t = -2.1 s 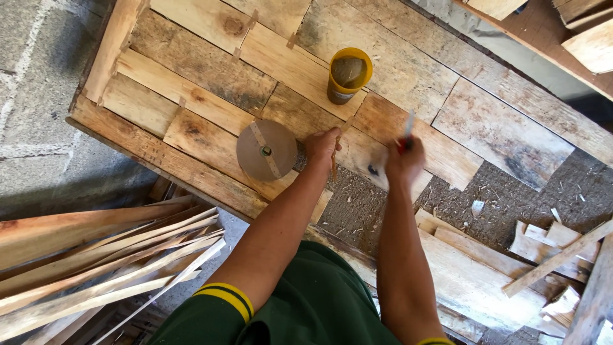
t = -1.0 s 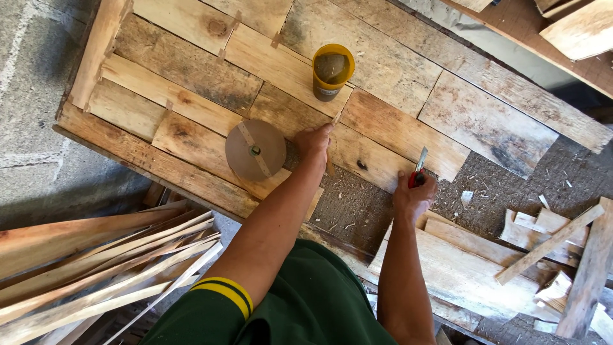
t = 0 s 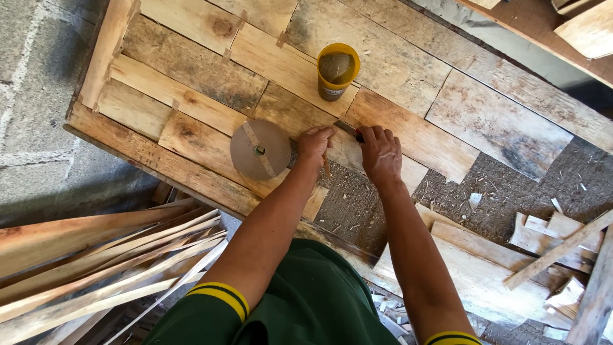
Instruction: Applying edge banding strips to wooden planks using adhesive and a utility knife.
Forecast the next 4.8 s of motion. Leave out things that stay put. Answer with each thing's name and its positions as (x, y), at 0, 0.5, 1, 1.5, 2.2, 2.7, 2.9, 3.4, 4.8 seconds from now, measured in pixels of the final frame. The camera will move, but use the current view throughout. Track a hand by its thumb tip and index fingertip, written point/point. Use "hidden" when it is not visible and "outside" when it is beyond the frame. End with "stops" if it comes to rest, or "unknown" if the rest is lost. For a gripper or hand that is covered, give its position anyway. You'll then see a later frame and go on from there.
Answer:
red utility knife: (358, 135) (357, 131) (357, 133) (384, 183) (352, 189) stops
brown edge banding strip: (327, 158) (328, 158) (330, 155) (326, 146) (328, 148) (330, 143) (330, 142) (331, 142) (263, 127)
left hand: (335, 130)/(334, 128) (336, 129)/(334, 128) (337, 127)/(336, 126) (329, 124)/(330, 123) (323, 123)/(329, 126) (325, 122)/(331, 129) (325, 123)/(331, 128) (321, 118)/(331, 128) (255, 96)/(271, 107)
right hand: (362, 141)/(362, 130) (363, 139)/(360, 129) (363, 140)/(361, 130) (373, 180)/(367, 173) (350, 114)/(363, 121) (346, 113)/(370, 128) (352, 116)/(370, 128) (341, 127)/(365, 122) (281, 99)/(276, 103)

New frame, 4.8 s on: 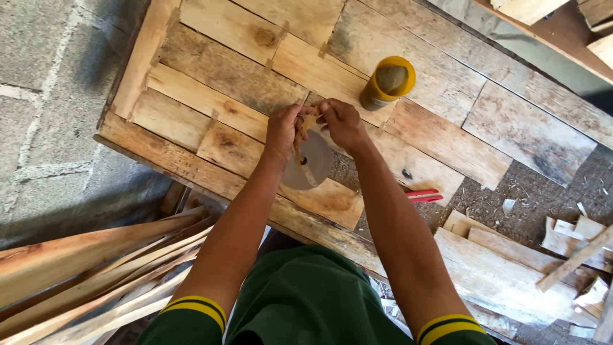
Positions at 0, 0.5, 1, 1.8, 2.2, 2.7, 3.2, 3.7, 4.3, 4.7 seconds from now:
left hand: (299, 101)/(311, 112) (304, 101)/(309, 96) (314, 101)/(308, 107) (318, 102)/(311, 114) (317, 102)/(309, 114) (318, 102)/(311, 110) (317, 102)/(311, 113) (317, 104)/(311, 115) (315, 100)/(306, 111) (315, 105)/(313, 106)
right hand: (322, 104)/(315, 108) (311, 92)/(316, 96) (318, 85)/(323, 87) (323, 92)/(330, 88) (322, 91)/(329, 89) (324, 91)/(331, 88) (323, 89)/(334, 80) (321, 93)/(337, 81) (323, 90)/(337, 83) (321, 100)/(332, 78)

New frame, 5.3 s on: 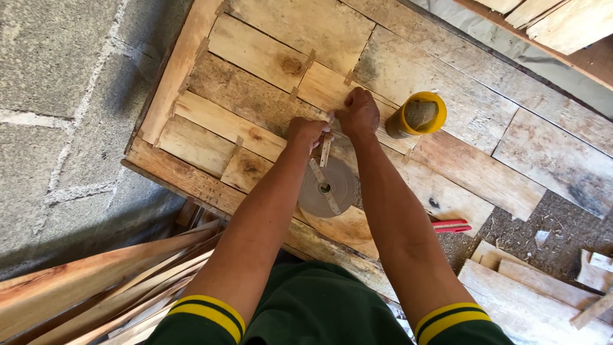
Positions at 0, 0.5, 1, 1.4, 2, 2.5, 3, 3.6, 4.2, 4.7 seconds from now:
red utility knife: (447, 226) (447, 226) (435, 231) (445, 231) (366, 141) (357, 133) (358, 134) (388, 173) (388, 215) (416, 228)
brown edge banding strip: (326, 148) (327, 144) (330, 143) (329, 143) (329, 141) (329, 142) (328, 144) (322, 138) (260, 170) (241, 210)
left hand: (327, 126)/(324, 129) (327, 123)/(327, 128) (330, 124)/(330, 125) (329, 123)/(329, 125) (329, 121)/(327, 125) (330, 120)/(328, 123) (330, 120)/(326, 124) (321, 114)/(322, 119) (255, 145)/(255, 152) (238, 192)/(238, 194)
right hand: (331, 111)/(348, 105) (378, 167)/(374, 155) (450, 234)/(446, 220) (455, 233)/(455, 225) (382, 156)/(383, 145) (378, 145)/(377, 134) (377, 143)/(375, 135) (404, 189)/(400, 174) (384, 208)/(391, 193) (319, 156)/(333, 122)

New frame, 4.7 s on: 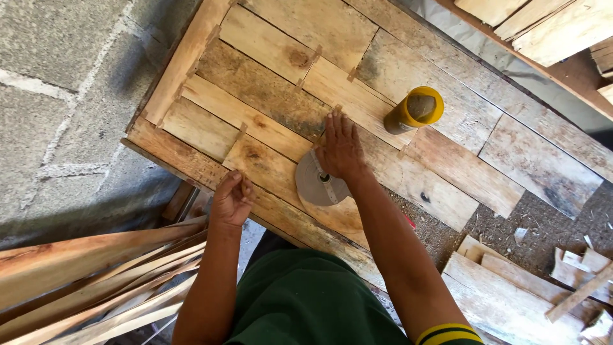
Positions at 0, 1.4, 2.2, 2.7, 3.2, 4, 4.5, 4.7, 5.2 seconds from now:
brown edge banding strip: (239, 192) (376, 203) (449, 213) (478, 183) (457, 157) (450, 150) stops
left hand: (238, 175)/(238, 177) (371, 201)/(371, 204) (457, 188)/(445, 173) (474, 186)/(469, 185) (450, 159)/(445, 164) (445, 153)/(439, 158) (448, 152)/(443, 160) stops
right hand: (316, 143)/(330, 113) (377, 203)/(378, 199) (463, 235)/(468, 235) (494, 181)/(490, 180) (472, 149)/(468, 149) (459, 143)/(456, 144) (456, 146)/(455, 145) (455, 145)/(453, 145) (462, 144)/(473, 125)

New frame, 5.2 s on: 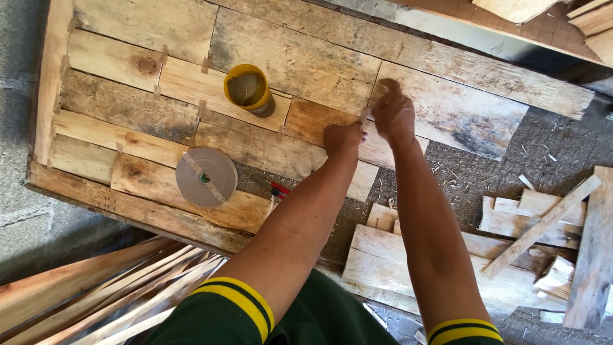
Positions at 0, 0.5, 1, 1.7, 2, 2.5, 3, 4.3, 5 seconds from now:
red utility knife: (278, 189) (278, 189) (278, 189) (278, 189) (264, 191) (358, 233) (392, 131) (388, 130) (470, 175)
brown edge banding strip: (364, 117) (360, 120) (356, 132) (355, 133) (354, 131) (354, 132) (350, 131) (349, 135) (351, 139)
left hand: (361, 122)/(359, 135) (351, 118)/(355, 131) (331, 114)/(351, 129) (339, 110)/(351, 124) (343, 113)/(351, 125) (358, 122)/(355, 126) (353, 121)/(352, 123) (353, 122)/(354, 122) (347, 120)/(359, 129)
right hand: (373, 110)/(382, 83) (363, 105)/(383, 86) (370, 129)/(373, 105) (304, 222)/(303, 205) (301, 225)/(296, 208) (365, 235)/(353, 222) (399, 134)/(399, 129) (395, 136)/(390, 127) (444, 175)/(457, 167)

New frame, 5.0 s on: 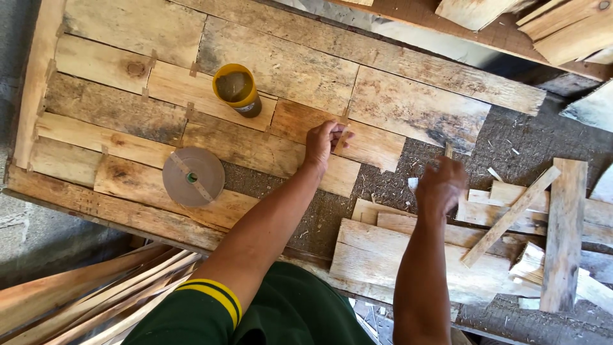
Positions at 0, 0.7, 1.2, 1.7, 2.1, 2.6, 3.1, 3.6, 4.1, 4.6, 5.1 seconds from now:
brown edge banding strip: (338, 135) (350, 145) (349, 129) (356, 93) (357, 86) (357, 84) (358, 86) (358, 82) (353, 87) (351, 87) (356, 89)
left hand: (334, 117)/(345, 126) (349, 134)/(355, 136) (345, 107)/(351, 98) (355, 92)/(356, 98) (359, 84)/(357, 94) (357, 82)/(355, 90) (357, 82)/(354, 92) (354, 84)/(353, 90) (339, 71)/(348, 86) (329, 69)/(349, 86) (353, 80)/(353, 85)
right hand: (424, 170)/(435, 162) (362, 138)/(362, 138) (359, 120)/(362, 124) (364, 87)/(365, 85) (364, 77)/(361, 75) (366, 72)/(358, 73) (359, 75)/(360, 80) (369, 74)/(383, 56) (358, 68)/(384, 54) (358, 80)/(378, 58) (441, 174)/(454, 169)

